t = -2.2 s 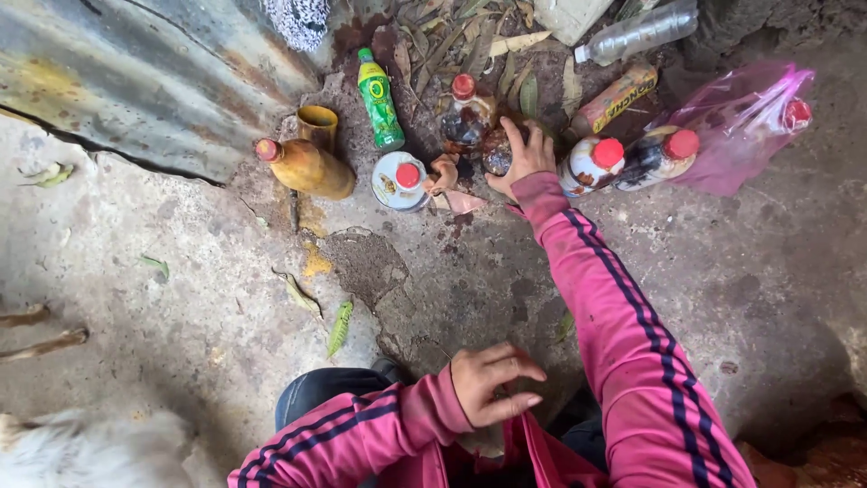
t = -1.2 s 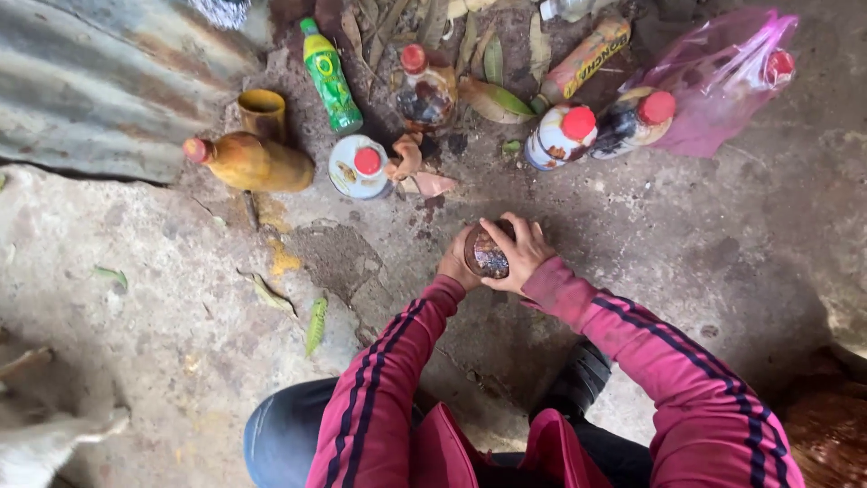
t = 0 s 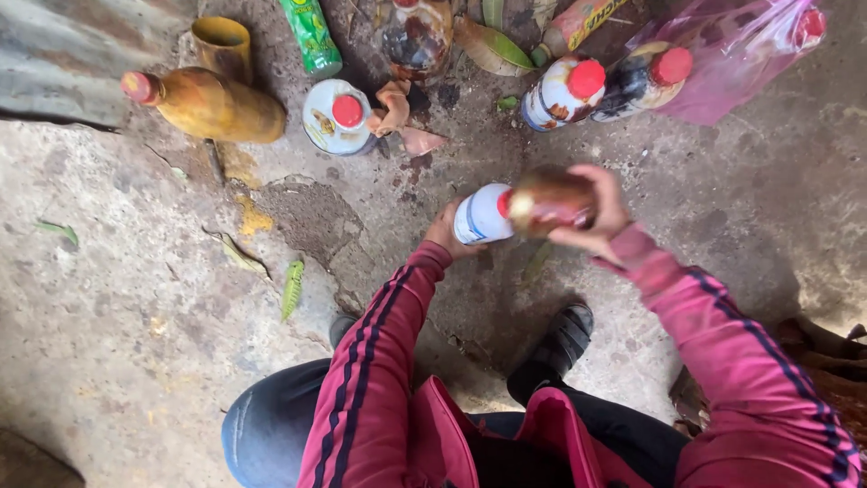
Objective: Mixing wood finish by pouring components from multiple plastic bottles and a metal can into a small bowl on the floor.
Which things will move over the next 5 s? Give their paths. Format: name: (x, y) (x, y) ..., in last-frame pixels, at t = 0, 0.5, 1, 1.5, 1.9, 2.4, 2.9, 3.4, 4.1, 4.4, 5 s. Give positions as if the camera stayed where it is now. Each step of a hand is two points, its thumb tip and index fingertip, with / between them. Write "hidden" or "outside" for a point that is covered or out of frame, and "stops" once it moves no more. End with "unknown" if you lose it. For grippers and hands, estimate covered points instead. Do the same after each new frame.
small brown-stained plastic bowl: (553, 202) (517, 175) (523, 201) (541, 212) (485, 206) stops
white plastic bottle with blue label: (484, 216) (447, 224) (421, 242) (422, 244) (426, 245) (423, 248) (515, 223) (532, 232) (552, 247) (573, 251) (533, 205)
red screw cap: (507, 203) (448, 214) (420, 245) (418, 259) (424, 256) (429, 245) (609, 165) (632, 181) (665, 204) (682, 216) hidden
left hand: (486, 250)/(469, 199) (466, 250)/(431, 215) (439, 247)/(408, 214) (430, 246)/(405, 217) (425, 240)/(413, 218) (442, 261)/(418, 228) (494, 300)/(432, 226) (497, 284)/(450, 229) (486, 277)/(479, 230) (501, 284)/(496, 233) (495, 272)/(446, 204)
right hand: (544, 236)/(565, 170) (511, 196)/(533, 146) (529, 237)/(540, 169) (558, 221)/(556, 175) (496, 206)/(507, 175) (426, 271)/(429, 220) (599, 175)/(598, 175) (619, 166)/(617, 182) (657, 205)/(652, 205) (688, 201)/(669, 207) (637, 138)/(616, 156)

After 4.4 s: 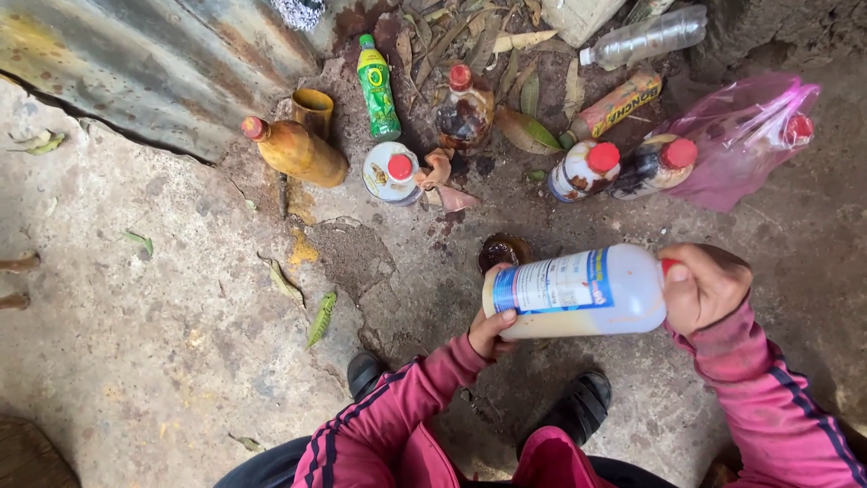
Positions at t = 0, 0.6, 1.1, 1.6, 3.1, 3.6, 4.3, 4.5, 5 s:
white plastic bottle with blue label: (574, 293) (542, 249) (532, 242) (515, 352) (470, 297) (461, 331) (437, 292) (426, 285) (418, 271)
red screw cap: (671, 271) hidden hidden hidden (543, 293) (532, 329) (570, 289) (604, 280) (667, 333)
left hand: (509, 315)/(512, 275) (504, 300)/(469, 238) (472, 249)/(477, 244) (461, 280)/(487, 291) (420, 265)/(452, 293) (423, 293)/(444, 325) (392, 269)/(427, 291) (378, 265)/(411, 282) (377, 260)/(379, 245)
right hand: (670, 255)/(660, 263) (633, 204)/(617, 218) (627, 203)/(610, 219) (556, 344)/(568, 331) (528, 295)/(541, 284) (531, 347)/(526, 328) (564, 303)/(563, 277) (593, 292)/(605, 260) (652, 339)/(672, 329)

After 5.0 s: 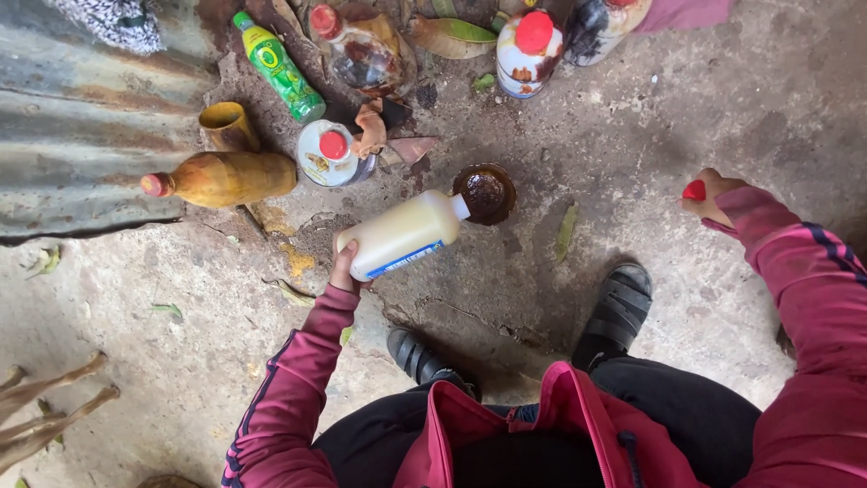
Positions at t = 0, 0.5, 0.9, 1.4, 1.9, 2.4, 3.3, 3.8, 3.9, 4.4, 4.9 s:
red screw cap: (694, 191) (695, 197) (691, 196) (683, 199) (684, 198) (681, 198) stops
left hand: (351, 243)/(353, 225) (379, 242)/(353, 212) (388, 245)/(356, 206) (387, 245)/(355, 208) (389, 246)/(354, 206) (345, 232)/(364, 230) (388, 254)/(359, 219) (386, 256)/(358, 219) (386, 256)/(358, 218) (386, 256)/(358, 218) (357, 246)/(347, 222)
right hand: (678, 204)/(700, 183) (682, 211)/(702, 191) (678, 207)/(691, 192) (668, 211)/(682, 195) (671, 210)/(685, 196) (669, 213)/(686, 192) stops

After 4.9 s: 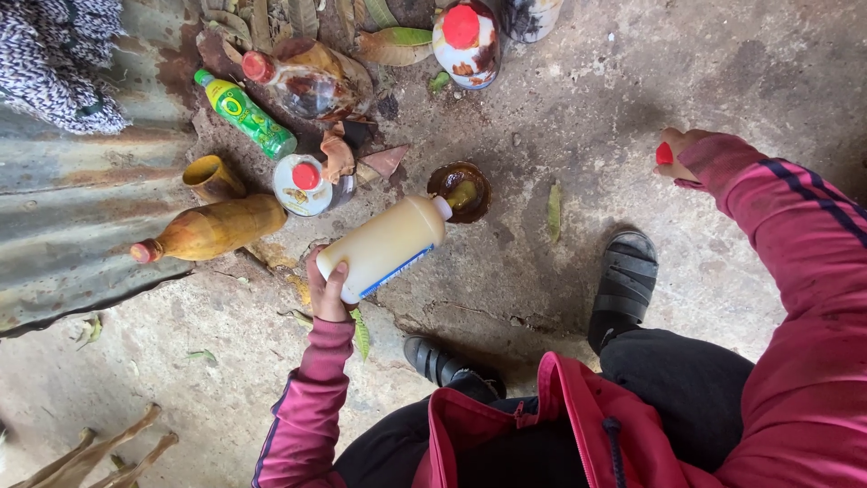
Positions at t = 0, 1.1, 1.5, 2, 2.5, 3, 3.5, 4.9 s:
white plastic bottle with blue label: (382, 247) (424, 282) (437, 284) (460, 281) (460, 278) (450, 293) (454, 283) (444, 335)
red screw cap: (664, 153) (595, 194) (583, 176) (583, 176) (583, 176) (583, 176) (598, 155) (457, 280)
left hand: (340, 269)/(329, 247) (394, 307)/(434, 301) (426, 323)/(447, 302) (465, 297)/(456, 262) (456, 266)/(464, 250) (445, 285)/(455, 258) (438, 273)/(451, 252) (455, 353)/(465, 289)
right hand: (656, 171)/(668, 141) (599, 210)/(590, 184) (456, 298)/(445, 235) (437, 273)/(454, 238) (436, 260)/(461, 236) (495, 259)/(491, 244) (601, 171)/(591, 143) (485, 294)/(456, 259)

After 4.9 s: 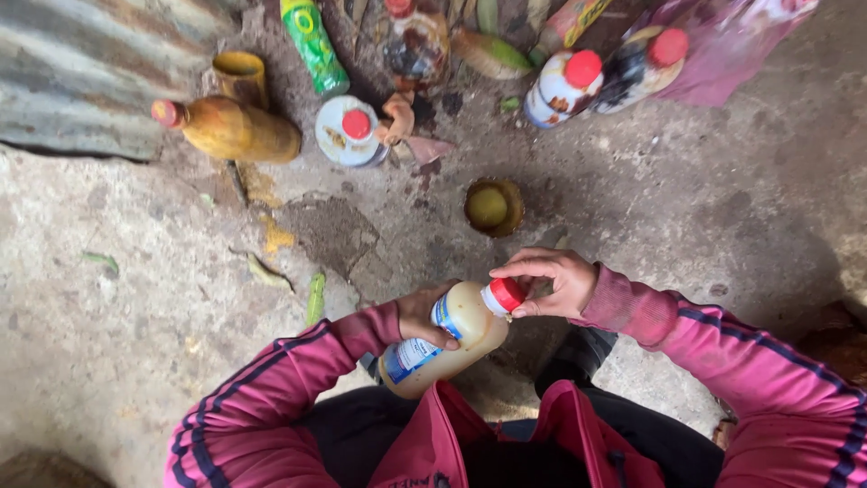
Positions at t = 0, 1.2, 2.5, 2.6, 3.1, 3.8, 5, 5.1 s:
white plastic bottle with blue label: (442, 339) (450, 361) (457, 362) (455, 353) (453, 361) (448, 354) (453, 262) (450, 235)
red screw cap: (505, 293) (506, 341) (489, 327) (488, 326) (483, 321) (478, 290) (457, 244) (457, 214)
left hand: (454, 359)/(472, 303) (450, 389)/(483, 336) (458, 363)/(493, 328) (477, 346)/(487, 321) (460, 357)/(487, 329) (462, 340)/(478, 311) (474, 298)/(442, 228) (466, 273)/(429, 203)
right hand: (512, 315)/(495, 273) (511, 362)/(489, 320) (491, 314)/(490, 306) (489, 288)/(492, 297) (497, 321)/(477, 302) (489, 288)/(465, 269) (455, 241)/(472, 235) (455, 217)/(475, 203)

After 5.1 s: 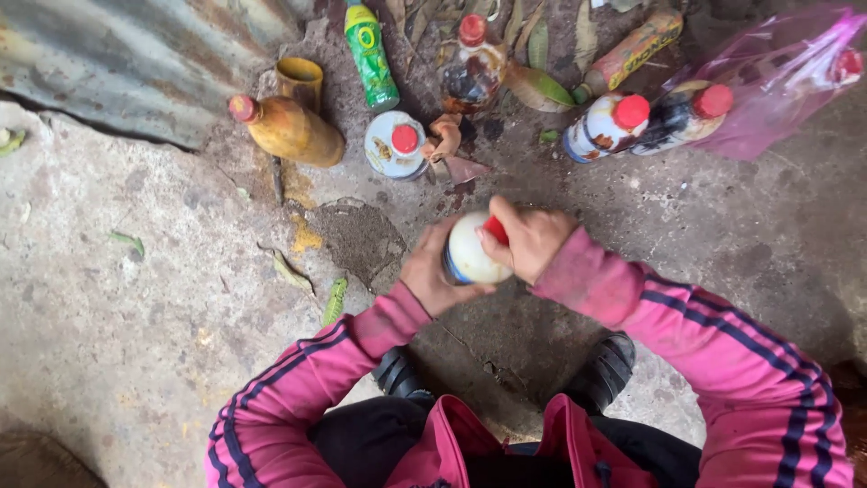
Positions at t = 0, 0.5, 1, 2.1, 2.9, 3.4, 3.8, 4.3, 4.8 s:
white plastic bottle with blue label: (478, 249) (514, 127) (527, 126) stops
red screw cap: (496, 229) (529, 110) (538, 109) stops
labelled metal can: (397, 145) (397, 145) (397, 145) (369, 258) (397, 284) (425, 287) (427, 292) (446, 268) (445, 283)
crumpled orange-stained rag: (444, 137) (444, 137) (437, 127) (469, 172) stops
left hand: (490, 288)/(461, 216) (429, 299)/(415, 260) (424, 315)/(410, 285) (355, 298)/(372, 289) (373, 305)/(359, 230) (382, 272)/(420, 267) (393, 270)/(428, 268) (443, 322)/(403, 253) (424, 317)/(396, 239)
right hand: (487, 232)/(506, 221) (512, 116)/(534, 107) (441, 172)/(430, 139) (407, 274)/(363, 199) (457, 218)/(462, 215) (468, 232)/(478, 239) (465, 249)/(472, 248) (461, 225)/(461, 222) (488, 218)/(484, 224)

